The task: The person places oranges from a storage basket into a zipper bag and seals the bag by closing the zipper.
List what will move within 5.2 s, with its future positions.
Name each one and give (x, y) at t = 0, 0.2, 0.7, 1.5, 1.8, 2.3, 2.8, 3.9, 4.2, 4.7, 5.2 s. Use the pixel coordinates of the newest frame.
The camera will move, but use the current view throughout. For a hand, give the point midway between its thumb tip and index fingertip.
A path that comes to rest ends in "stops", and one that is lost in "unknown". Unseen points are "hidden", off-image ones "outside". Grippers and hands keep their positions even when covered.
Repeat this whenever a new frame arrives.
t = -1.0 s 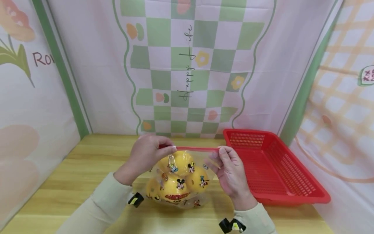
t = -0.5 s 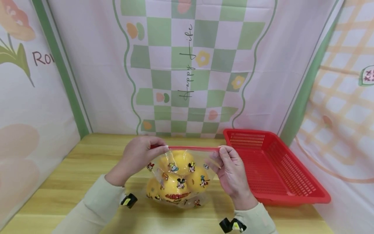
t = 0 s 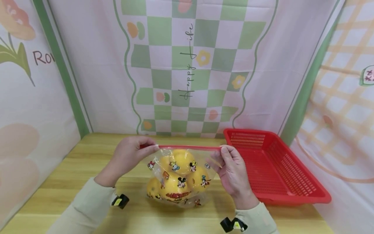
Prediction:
left hand: (166, 149) (162, 149) (153, 149) (151, 148) (151, 148) (154, 150) (171, 161) (174, 169) (173, 177) (173, 170) (170, 165)
right hand: (229, 149) (230, 149) (230, 149) (229, 149) (221, 153) (210, 169) (206, 177) (202, 179) (201, 177) (201, 173) (199, 174)

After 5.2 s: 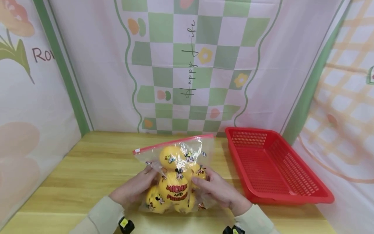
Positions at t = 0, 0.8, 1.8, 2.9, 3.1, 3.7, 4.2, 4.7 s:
clear Mickey-print zipper bag of oranges: (176, 177) (159, 168) (154, 168) stops
left hand: (171, 164) (158, 156) (147, 154) (152, 153) (152, 152) (151, 155) (147, 165) (144, 167)
right hand: (201, 174) (183, 162) (176, 163) (175, 161) (174, 161) (177, 164) (187, 157) (189, 150)

